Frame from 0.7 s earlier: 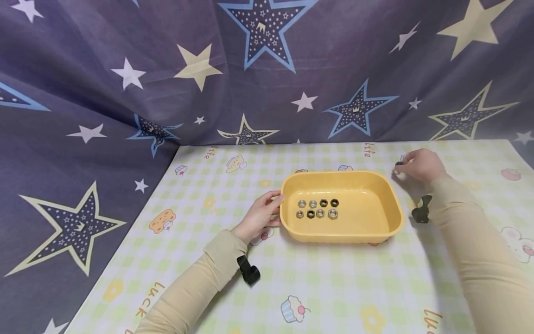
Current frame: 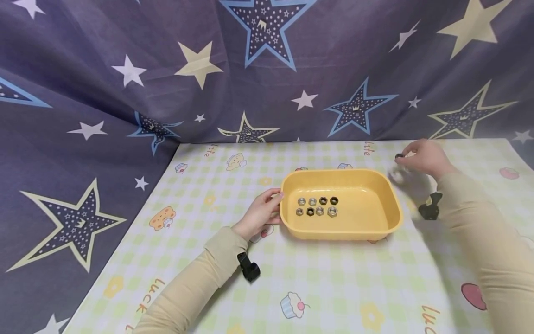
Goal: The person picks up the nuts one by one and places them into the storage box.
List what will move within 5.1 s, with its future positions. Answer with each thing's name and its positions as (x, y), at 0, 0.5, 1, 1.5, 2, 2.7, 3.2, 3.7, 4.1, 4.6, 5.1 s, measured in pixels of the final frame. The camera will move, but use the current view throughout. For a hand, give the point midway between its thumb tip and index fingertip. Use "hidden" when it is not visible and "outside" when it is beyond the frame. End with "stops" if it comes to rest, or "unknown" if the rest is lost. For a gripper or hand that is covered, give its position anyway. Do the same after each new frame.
black hex nut: (400, 156) (391, 147) (368, 145) (353, 149) (343, 161) (336, 192) (342, 201) (344, 204) stops
right hand: (391, 158) (382, 150) (360, 146) (346, 151) (334, 163) (330, 194) (336, 205) (340, 206) (341, 205) (341, 205) (334, 201)

